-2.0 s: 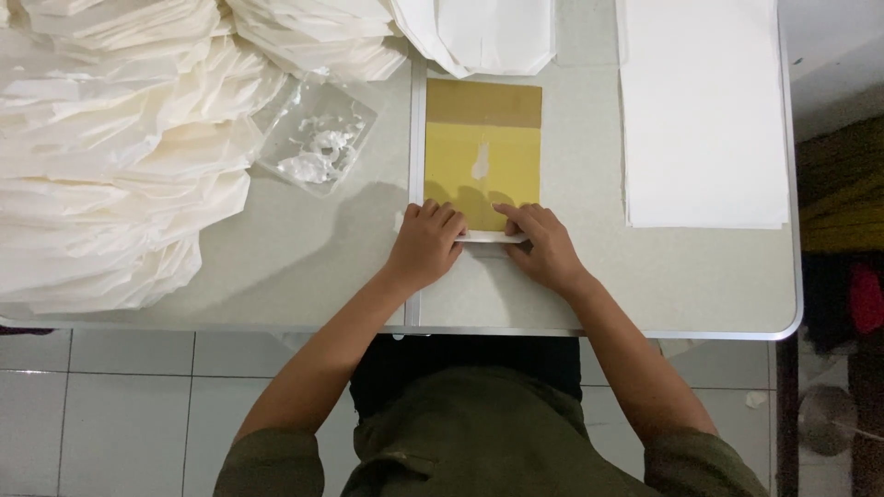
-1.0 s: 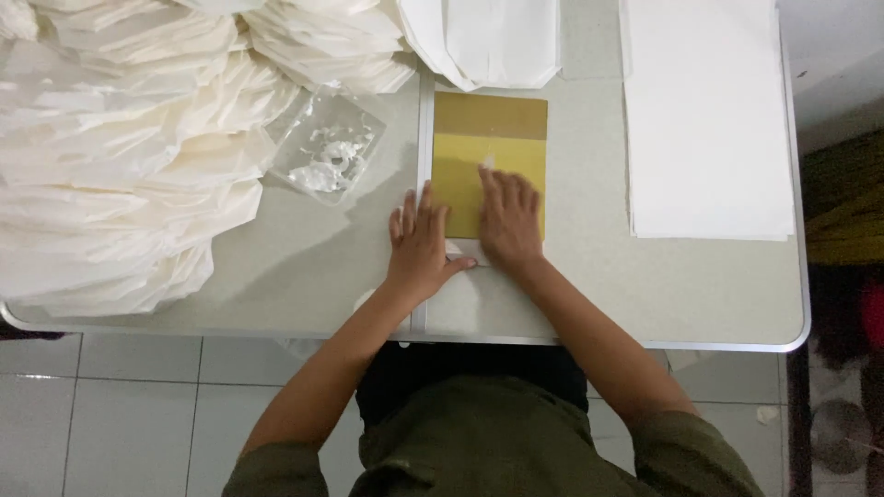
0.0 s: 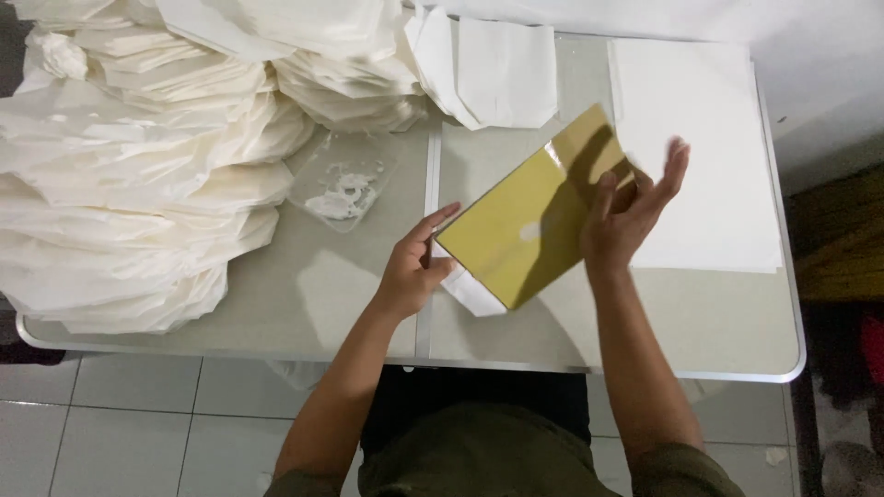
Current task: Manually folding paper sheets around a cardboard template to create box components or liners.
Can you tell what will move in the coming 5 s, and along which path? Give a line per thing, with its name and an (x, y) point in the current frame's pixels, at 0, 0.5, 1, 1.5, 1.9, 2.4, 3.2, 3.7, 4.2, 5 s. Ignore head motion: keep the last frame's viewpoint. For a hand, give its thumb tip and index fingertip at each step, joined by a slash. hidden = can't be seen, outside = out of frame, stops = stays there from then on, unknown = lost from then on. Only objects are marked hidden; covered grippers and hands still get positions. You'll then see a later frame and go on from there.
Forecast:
yellow-brown cardboard template: (536, 218) (597, 198) (588, 232) (593, 233) (608, 230) (630, 219) (576, 246) (523, 265) stops
folded white paper liner: (472, 290) (473, 211) (478, 234) (479, 235) (478, 232) (477, 217) (460, 249) (532, 297) (533, 301) (524, 296)
left hand: (453, 267)/(456, 209) (465, 237)/(465, 236) (456, 244)/(456, 257) (463, 245)/(462, 262) (438, 246)/(438, 244) (426, 232)/(419, 238) (392, 225)/(384, 225) (506, 246)/(491, 233) (500, 298)/(485, 251) (503, 295)/(482, 243)
right hand: (605, 172)/(684, 153) (726, 177)/(811, 195) (738, 189)/(834, 210) (744, 196)/(847, 216) (746, 200)/(845, 219) (768, 185)/(858, 203) (613, 206)/(669, 178) (593, 203)/(606, 178) (486, 199)/(485, 190) (507, 189)/(505, 171)

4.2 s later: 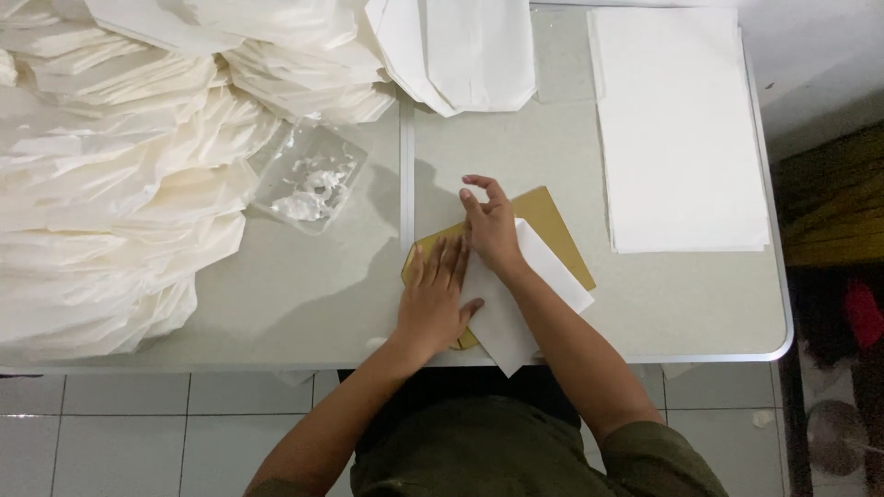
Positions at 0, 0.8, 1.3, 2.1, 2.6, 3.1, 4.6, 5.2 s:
folded white paper liner: (518, 297) (507, 292) (494, 277) (477, 214) (467, 221) (467, 222) outside outside
left hand: (484, 296)/(466, 247) (487, 293)/(462, 240) (448, 270)/(432, 237) (455, 259)/(475, 254) (516, 348)/(509, 283) (510, 356)/(508, 285) outside (243, 14)/(249, 26)
right hand: (465, 191)/(464, 181) (486, 181)/(483, 162) (507, 207)/(511, 146) (517, 200)/(506, 196) (506, 260)/(490, 214) (546, 175)/(525, 164) (588, 197)/(578, 180) (576, 196)/(572, 178)

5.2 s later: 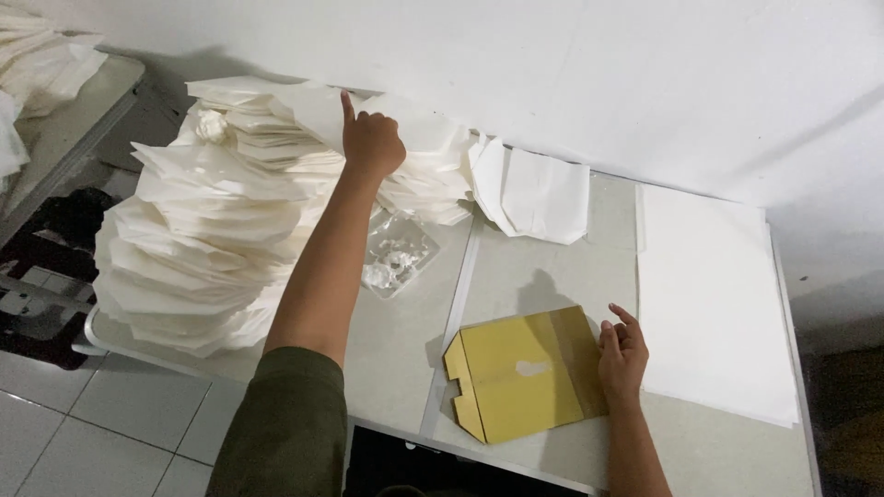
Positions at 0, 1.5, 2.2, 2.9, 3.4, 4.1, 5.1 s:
yellow-brown cardboard template: (529, 373) (521, 358) (505, 354) (449, 329) (425, 331) (422, 330) (446, 356)
white paper sheet: (714, 301) (719, 295) (718, 291) (575, 350) (544, 358) (545, 358) (563, 369)
left hand: (388, 136)/(387, 143) (515, 376)/(505, 320) (503, 371)/(480, 311) (473, 357)/(493, 327) (495, 375)/(494, 333) (495, 378)/(493, 336) (467, 368)/(447, 315)
right hand: (609, 323)/(608, 308) (681, 364)/(712, 337) (672, 343)/(695, 321) (514, 405)/(504, 387) (623, 350)/(666, 332) (657, 344)/(713, 340) (570, 361)/(627, 304)

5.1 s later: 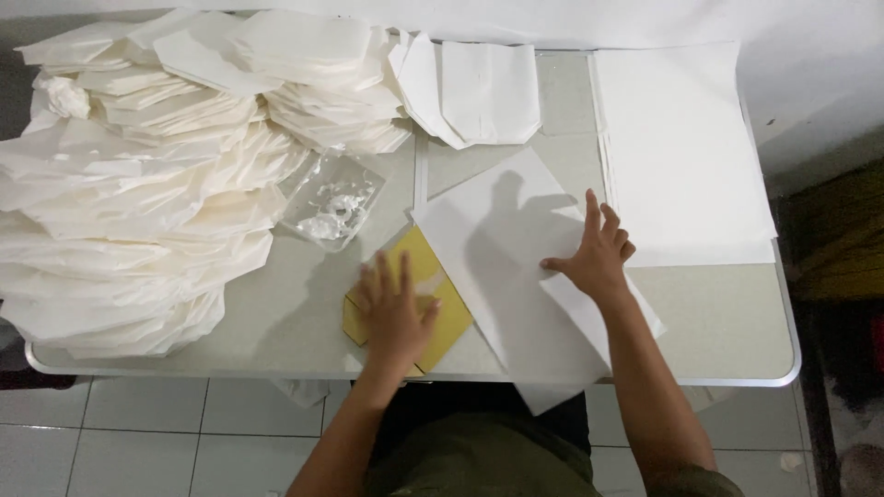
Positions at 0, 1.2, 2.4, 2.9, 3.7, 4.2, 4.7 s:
yellow-brown cardboard template: (412, 294) (375, 303) (479, 252) (486, 249) (494, 233) (489, 219) (489, 217)
white paper sheet: (536, 276) (508, 295) (496, 289) stops
left hand: (437, 300)/(404, 252) (331, 303)/(328, 283) (477, 329)/(435, 258) (474, 325)/(443, 250) (474, 322)/(436, 254) (478, 319)/(447, 257) (476, 317)/(446, 256)
right hand: (542, 266)/(591, 194) (501, 275)/(481, 218) (546, 286)/(546, 252) (560, 289)/(573, 244) (557, 200)/(596, 162) (536, 286)/(551, 248) (540, 289)/(553, 254)

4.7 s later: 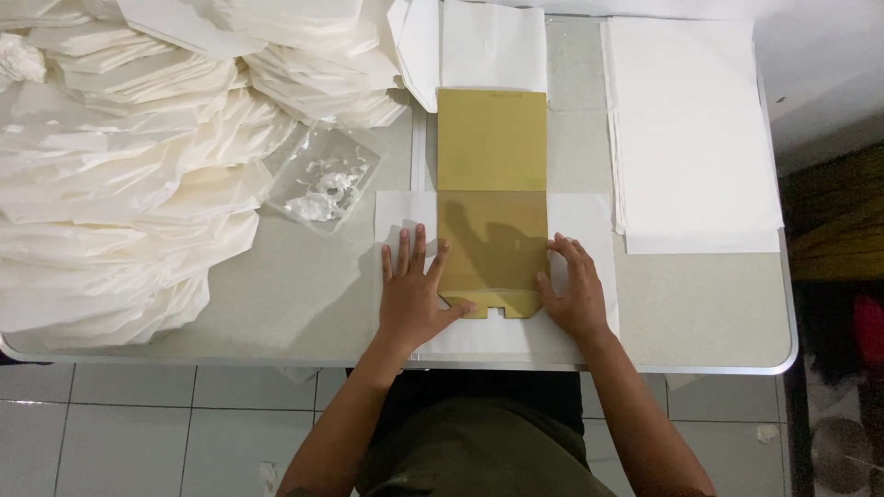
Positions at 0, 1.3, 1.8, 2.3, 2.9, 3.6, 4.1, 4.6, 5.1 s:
white paper sheet: (496, 275) (496, 275) (496, 275) (496, 275) (496, 275) (499, 277) (503, 279) (508, 279) (514, 277)
left hand: (476, 306)/(445, 242) (470, 308)/(443, 242) (467, 309)/(441, 241) (468, 308)/(441, 240) (464, 297)/(435, 242) (434, 276)/(404, 223) (448, 271)/(400, 232) (463, 252)/(433, 203) (492, 261)/(495, 218)

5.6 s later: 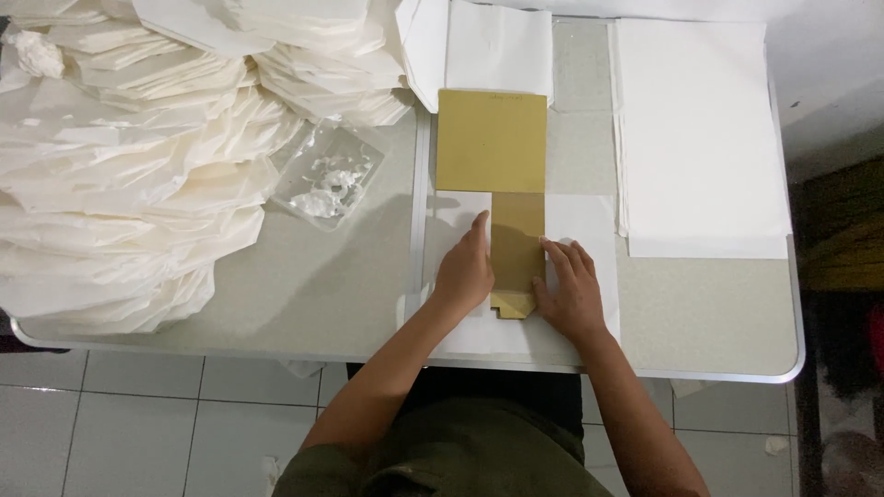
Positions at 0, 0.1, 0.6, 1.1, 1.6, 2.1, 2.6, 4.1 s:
left hand: (483, 258)/(484, 216) (482, 255)/(485, 216) (489, 270)/(499, 258) (483, 268)/(492, 261) (455, 308)/(457, 269) (452, 347)/(453, 268) (444, 359)/(459, 277) (479, 262)/(471, 227)
right hand: (539, 279)/(542, 241) (536, 279)/(540, 242) (531, 276)/(524, 237) (489, 271)/(497, 225) (486, 281)/(485, 232) (487, 281)/(481, 237) (492, 281)/(482, 240) (487, 278)/(491, 232)

